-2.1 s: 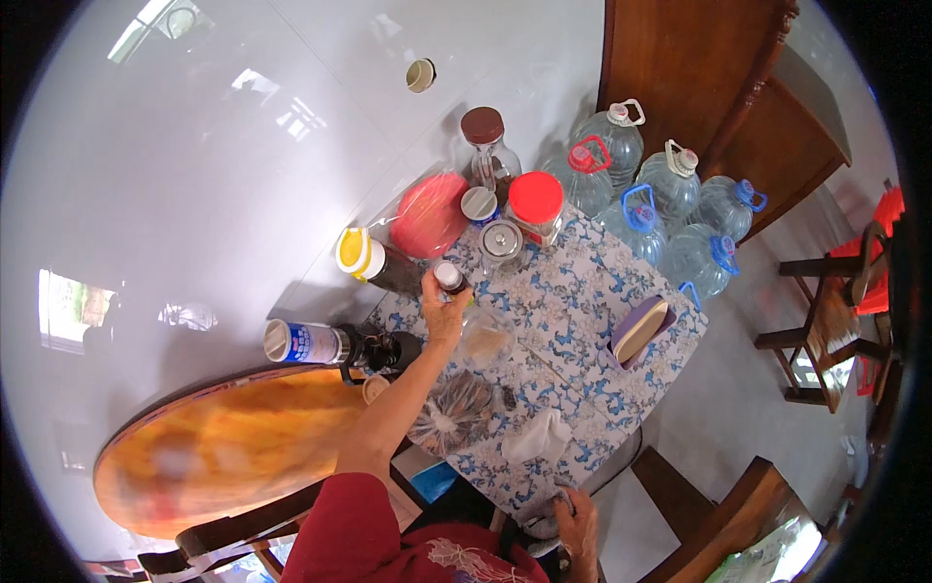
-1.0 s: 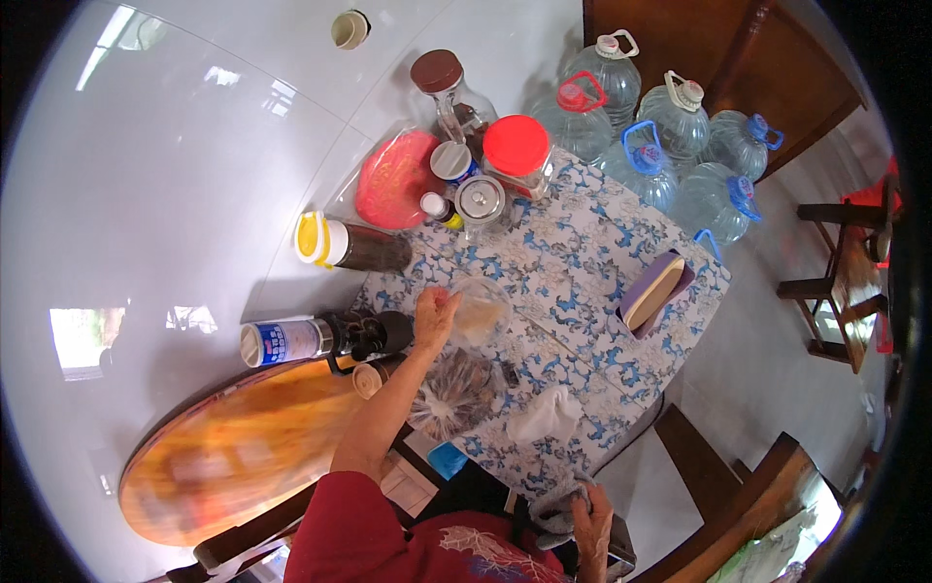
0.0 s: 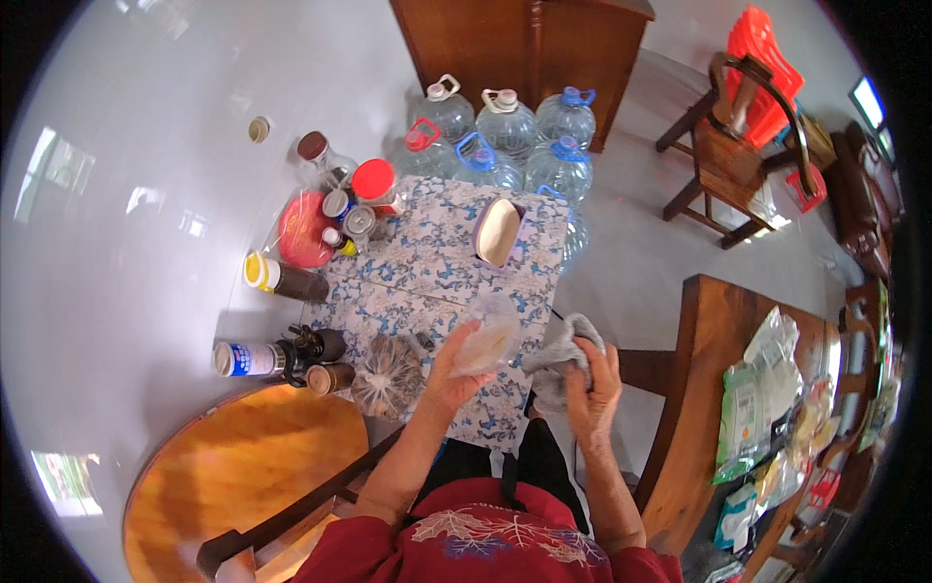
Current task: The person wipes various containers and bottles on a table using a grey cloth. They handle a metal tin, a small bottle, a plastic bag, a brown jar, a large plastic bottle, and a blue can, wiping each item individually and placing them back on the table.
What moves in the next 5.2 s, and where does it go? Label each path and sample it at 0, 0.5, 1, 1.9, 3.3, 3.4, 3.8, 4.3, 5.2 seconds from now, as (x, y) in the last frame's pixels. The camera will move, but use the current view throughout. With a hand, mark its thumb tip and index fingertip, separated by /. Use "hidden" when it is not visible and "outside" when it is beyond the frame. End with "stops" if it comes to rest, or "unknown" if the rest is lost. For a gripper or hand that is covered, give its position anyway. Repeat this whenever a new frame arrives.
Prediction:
grey cloth: (561, 354) (554, 412) (555, 459) (550, 429) (553, 425) (568, 435) (556, 453) (556, 444) (574, 448)
clear plastic tub with beige contents: (486, 338) (514, 430) (513, 400) (530, 421) (531, 428) (531, 434) (529, 408) (531, 385) (521, 435)
left hand: (455, 330)/(479, 322) (518, 426)/(519, 385) (515, 406)/(501, 367) (518, 415)/(517, 380) (517, 424)/(521, 397) (515, 427)/(523, 400) (531, 412)/(528, 373) (533, 395)/(508, 365) (536, 427)/(533, 399)
right hand: (571, 372)/(575, 345) (559, 388)/(545, 366) (566, 449)/(568, 427) (563, 431)/(567, 418) (559, 431)/(564, 410) (574, 418)/(575, 401) (549, 438)/(541, 422) (556, 432)/(564, 407) (574, 441)/(579, 418)

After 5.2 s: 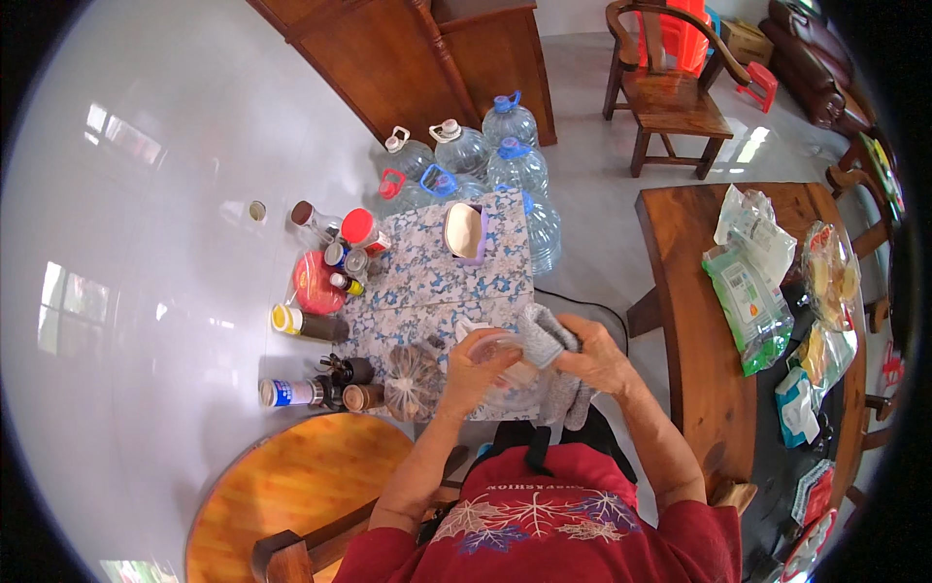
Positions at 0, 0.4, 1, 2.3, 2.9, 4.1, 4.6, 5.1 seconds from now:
grey cloth: (553, 361) (518, 352) (514, 336) (529, 385) (548, 382) (532, 374) (530, 362) (528, 362)
clear plastic tub with beige contents: (504, 364) (509, 386) (493, 359) (490, 350) (503, 340) (465, 332) (414, 308) (401, 266)
left hand: (516, 355)/(508, 335) (504, 354)/(508, 337) (494, 345)/(514, 322) (475, 330)/(493, 321) (496, 336)/(486, 327) (451, 329)/(453, 328) (411, 322)/(415, 325) (399, 277)/(398, 285)
right hand: (547, 352)/(549, 334) (513, 358)/(500, 334) (513, 356)/(512, 318) (528, 364)/(520, 353) (543, 358)/(542, 341) (523, 364)/(520, 356) stops

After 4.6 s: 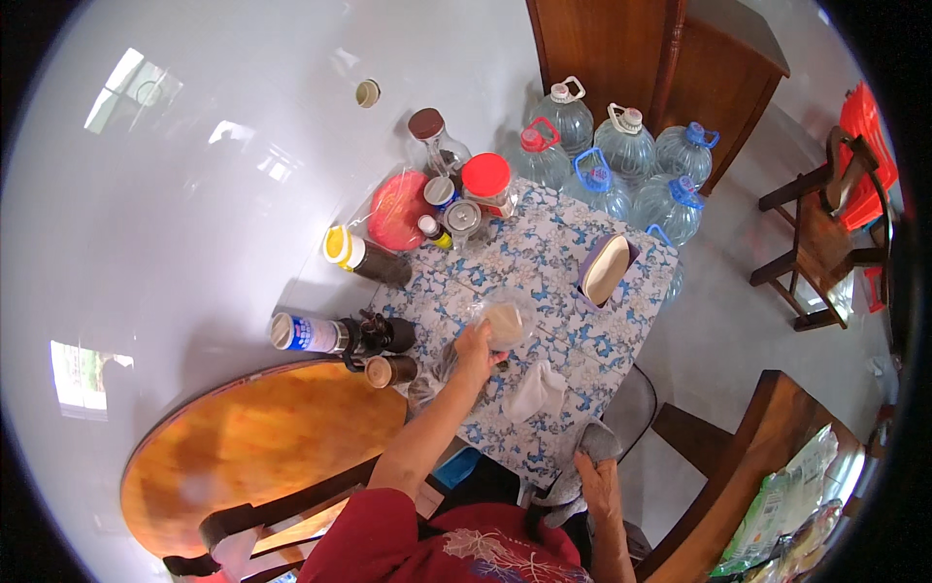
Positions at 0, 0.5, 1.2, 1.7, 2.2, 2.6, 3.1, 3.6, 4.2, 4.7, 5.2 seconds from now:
grey cloth: (585, 463) (581, 457) (585, 463) (579, 474) (577, 480) (582, 487) (585, 493) (613, 468) (652, 471) (631, 535) (629, 543)
clear plastic tub with beige contents: (502, 318) (510, 247) stops
copper-coloured metal tin: (389, 372) (389, 372) (389, 372) (389, 372) (389, 372) (389, 372) (386, 372) (458, 407) (602, 526) (614, 532) (621, 515)
left hand: (487, 321)/(487, 322) (498, 253)/(490, 257) (477, 300)/(459, 291) (388, 359)/(361, 346) (399, 382)/(375, 364) (418, 392)/(384, 373) (396, 369)/(366, 367) (470, 425)/(443, 389) (598, 543)/(619, 505) (608, 555)/(628, 506) (625, 538)/(632, 486)
right hand: (579, 456)/(579, 450) (577, 449)/(575, 445) (585, 454)/(587, 453) (577, 470)/(581, 463) (576, 476)/(578, 469) (584, 481)/(585, 479) (581, 492)/(584, 482) (593, 477)/(606, 455) (639, 494)/(631, 466) (607, 548)/(643, 527) (617, 545)/(640, 521)

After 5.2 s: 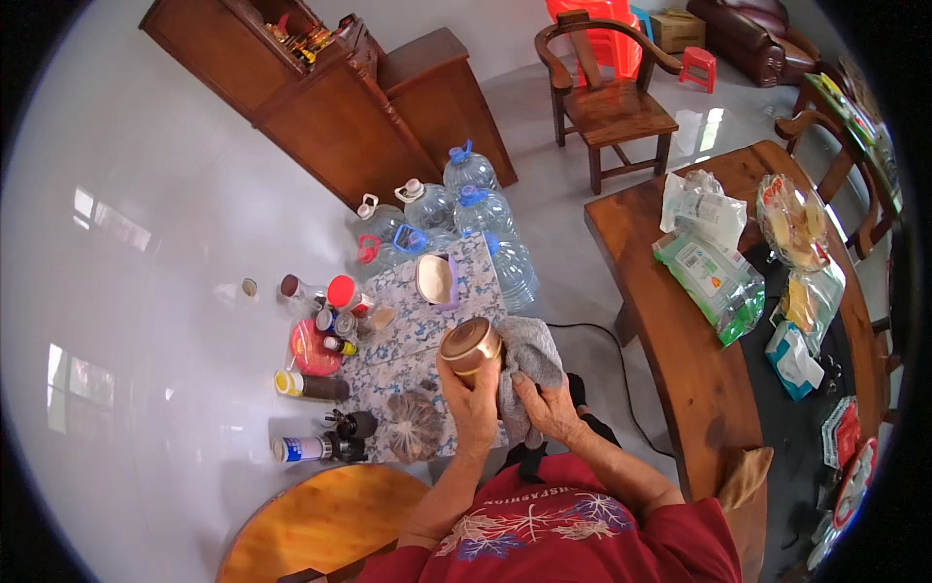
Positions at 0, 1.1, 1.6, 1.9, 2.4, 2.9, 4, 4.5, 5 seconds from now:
grey cloth: (527, 372) (491, 389) (529, 376) (536, 398) (518, 377) (482, 394) (519, 387) (498, 368) (527, 394)
copper-coloured metal tin: (475, 353) (486, 401) (478, 366) (482, 354) (465, 356) hidden (466, 339) (459, 360) (470, 370)
left hand: (494, 362)/(460, 333) (538, 411)/(508, 349) (505, 399)/(442, 338) (487, 372)/(438, 327) (493, 375)/(446, 324) (482, 370)/(477, 321) (464, 354)/(425, 321) (497, 378)/(452, 322) (483, 383)/(426, 345)
right hand: (516, 379)/(514, 353) (501, 390)/(487, 360) (521, 375)/(511, 345) (526, 381)/(519, 356) (501, 395)/(509, 343) (499, 419)/(462, 387) (500, 386)/(517, 330) (486, 393)/(477, 342) (503, 339)/(483, 353)

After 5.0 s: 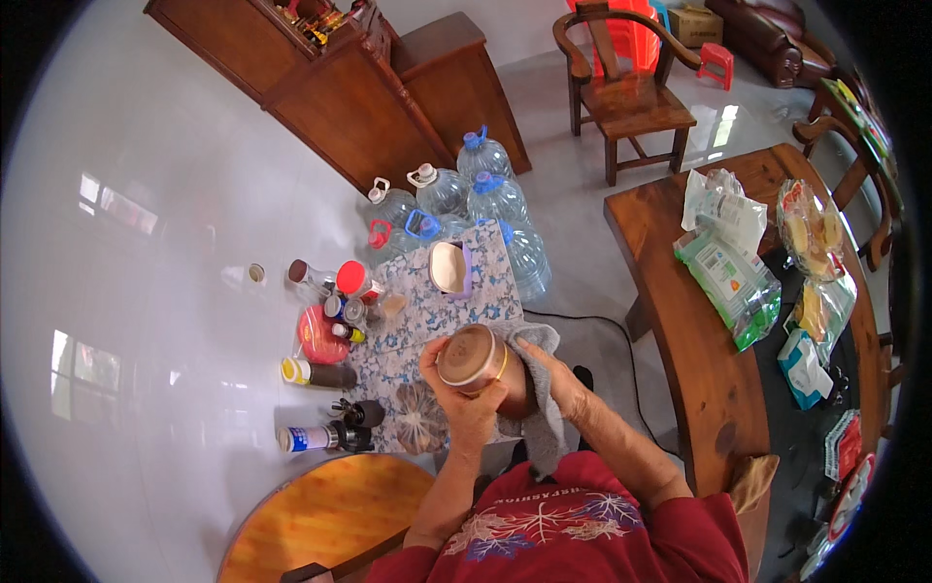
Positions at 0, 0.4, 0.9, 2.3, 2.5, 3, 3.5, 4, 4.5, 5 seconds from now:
grey cloth: (542, 394) (532, 381) (537, 380) (506, 399) (506, 398) (551, 357) (561, 435) (531, 428) (488, 380) (492, 388)
copper-coloured metal tin: (485, 369) (476, 357) (483, 367) hidden hidden (488, 372) (484, 380) (443, 365) (384, 371) (356, 362)
left hand: (499, 383)/(440, 342) (486, 369)/(453, 332) (464, 376)/(466, 341) (530, 387)/(453, 334) (542, 399)/(467, 342) (530, 387)/(467, 336) (538, 396)/(476, 341) (490, 366)/(437, 347) (411, 365)/(384, 370) (376, 354)/(351, 366)
right hand: (519, 337)/(497, 350) (512, 396)/(525, 339) (552, 332)/(507, 340) (515, 419)/(484, 394) (508, 403)/(483, 375) (553, 359)/(536, 343) (568, 357)/(543, 359) (516, 385)/(506, 391) (479, 356)/(482, 351) (482, 369)/(487, 366)

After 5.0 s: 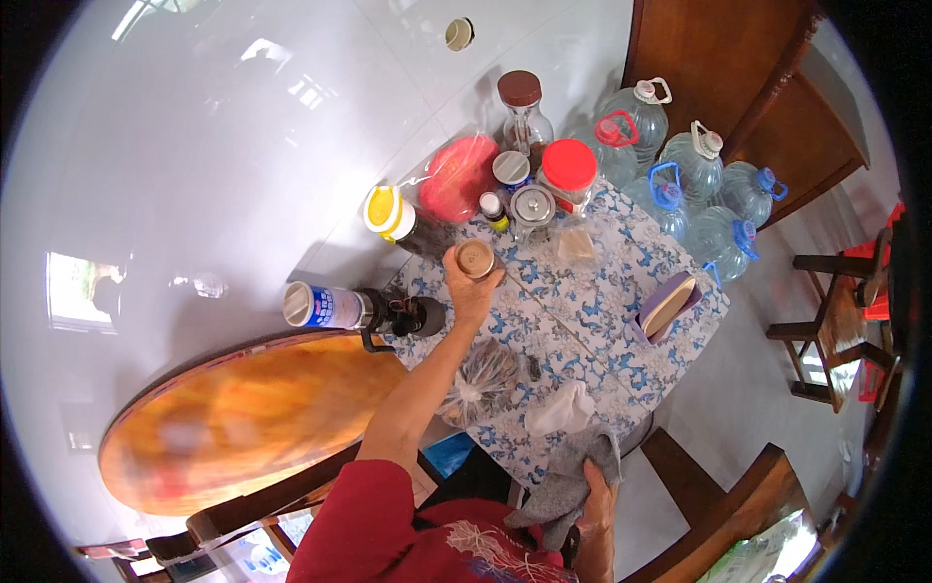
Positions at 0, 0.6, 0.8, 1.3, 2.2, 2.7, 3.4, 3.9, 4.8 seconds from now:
grey cloth: (572, 478) (574, 468) (572, 468) (572, 475) (622, 521) (628, 552) (580, 578) outside outside
copper-coloured metal tin: (476, 264) (495, 240) stops
tall plastic bottle with yellow and white lid: (408, 226) (408, 226) (408, 226) (407, 223) (577, 453) (600, 548) outside (607, 571) outside
left hand: (503, 270)/(461, 246) (518, 253)/(476, 229) (504, 266)/(454, 251) (435, 219)/(389, 219) (572, 459)/(580, 399) (593, 533)/(612, 486) (564, 554)/(625, 515) (602, 558)/(623, 497) (598, 574)/(633, 568)
right hand: (589, 461)/(590, 442) (589, 450)/(588, 436) (589, 450)/(585, 437) (589, 461)/(586, 445) (605, 527)/(640, 499) (681, 529)/(688, 483) (590, 573)/(629, 554) outside/(650, 578) (692, 559)/(693, 536)

